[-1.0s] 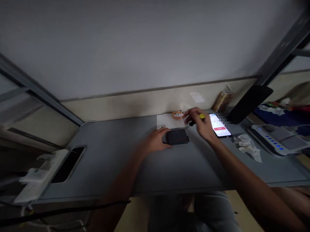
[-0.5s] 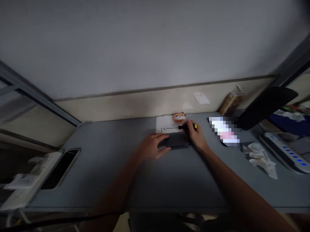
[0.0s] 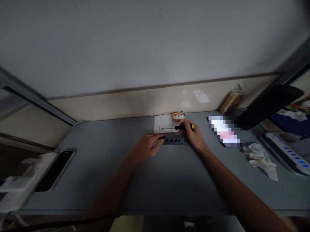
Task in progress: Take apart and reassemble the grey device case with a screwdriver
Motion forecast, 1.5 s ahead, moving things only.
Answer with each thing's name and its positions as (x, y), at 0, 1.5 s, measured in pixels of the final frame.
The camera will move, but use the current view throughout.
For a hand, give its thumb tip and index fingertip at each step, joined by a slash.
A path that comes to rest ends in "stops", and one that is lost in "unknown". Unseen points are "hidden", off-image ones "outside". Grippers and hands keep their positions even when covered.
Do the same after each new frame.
left hand: (163, 140)/(167, 138) (156, 140)/(164, 141)

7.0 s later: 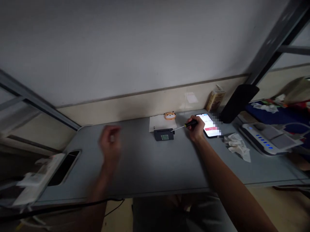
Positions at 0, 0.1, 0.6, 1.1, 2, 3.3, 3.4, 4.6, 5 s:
black and yellow screwdriver: hidden (189, 124) (189, 124) (189, 124) (168, 126) (184, 121) (184, 122) (169, 125) (169, 125)
left hand: (120, 133)/(126, 132) (145, 130)/(149, 130) (168, 132)/(171, 132) (168, 133)/(171, 133) (153, 132)/(156, 127) (161, 132)/(161, 137) (160, 130)/(158, 139) (141, 126)/(148, 129) (149, 130)/(155, 131)

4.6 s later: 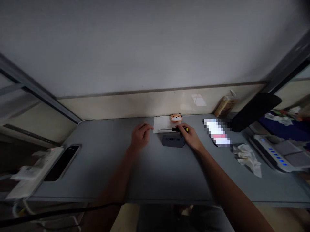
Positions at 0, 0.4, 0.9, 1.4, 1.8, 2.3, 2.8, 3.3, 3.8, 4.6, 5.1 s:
black and yellow screwdriver: (176, 130) (176, 129) (194, 128) (193, 129) (194, 129) (195, 127) (198, 143) (190, 147) stops
grey device case: (173, 141) (173, 141) (169, 140) (168, 140) (169, 141) (166, 139) (170, 140) (171, 142) stops
left hand: (147, 128)/(154, 131) (155, 133)/(161, 134) (168, 140)/(174, 139) (170, 141)/(176, 135) (170, 142)/(177, 136) (162, 142)/(166, 135) (165, 137)/(166, 136) (166, 139)/(167, 138) (165, 139)/(167, 137) stops
right hand: (177, 124)/(175, 128) (177, 124)/(174, 128) (198, 119)/(197, 125) (197, 121)/(198, 126) (198, 121)/(199, 126) (201, 118)/(198, 124) (197, 127)/(196, 142) (186, 136)/(190, 150) stops

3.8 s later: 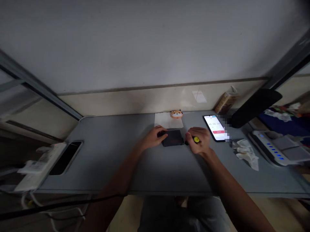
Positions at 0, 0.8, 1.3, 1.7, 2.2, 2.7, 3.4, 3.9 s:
left hand: (166, 135)/(168, 133) (167, 133)/(171, 132) (166, 132)/(170, 132) (165, 132)/(169, 134) (163, 132)/(168, 133) (163, 132)/(167, 134) (170, 139)/(175, 140) (170, 139)/(175, 140)
right hand: (187, 131)/(190, 144) (188, 130)/(188, 143) (188, 131)/(189, 143) (187, 133)/(188, 144) (188, 131)/(190, 144) (191, 129)/(193, 142) stops

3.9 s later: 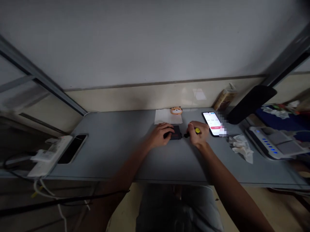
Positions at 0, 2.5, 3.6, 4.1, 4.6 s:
black and yellow screwdriver: (189, 134) (187, 132) (179, 133) (184, 130) (192, 124)
left hand: (169, 133)/(174, 134) (141, 118)/(141, 119) (164, 142)/(165, 139) (166, 141)/(165, 140) (160, 118)/(161, 119)
right hand: (188, 123)/(188, 136) (188, 120)/(184, 132) (180, 123)/(177, 134) (187, 119)/(182, 129) (199, 115)/(193, 121)

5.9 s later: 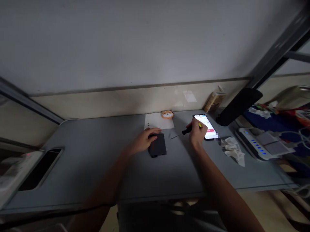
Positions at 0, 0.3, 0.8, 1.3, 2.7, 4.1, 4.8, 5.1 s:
black and yellow screwdriver: (187, 130) (181, 131) (178, 140) (179, 139) (188, 127) (176, 139) (175, 138) (168, 139)
grey case cover: hidden hidden hidden hidden hidden (168, 141) (172, 140) (182, 137)
left hand: (156, 137)/(162, 133) (154, 134)/(163, 135) (153, 135)/(162, 135) (161, 138)/(164, 140) (160, 146)/(161, 135) (152, 151)/(155, 136) (155, 154)/(159, 136) (152, 154)/(156, 137)
right hand: (193, 119)/(187, 128) (186, 122)/(180, 131) (179, 128)/(176, 139) (181, 126)/(178, 137) (197, 118)/(190, 123) (178, 129)/(174, 142) (177, 128)/(174, 139) (166, 133)/(164, 143)

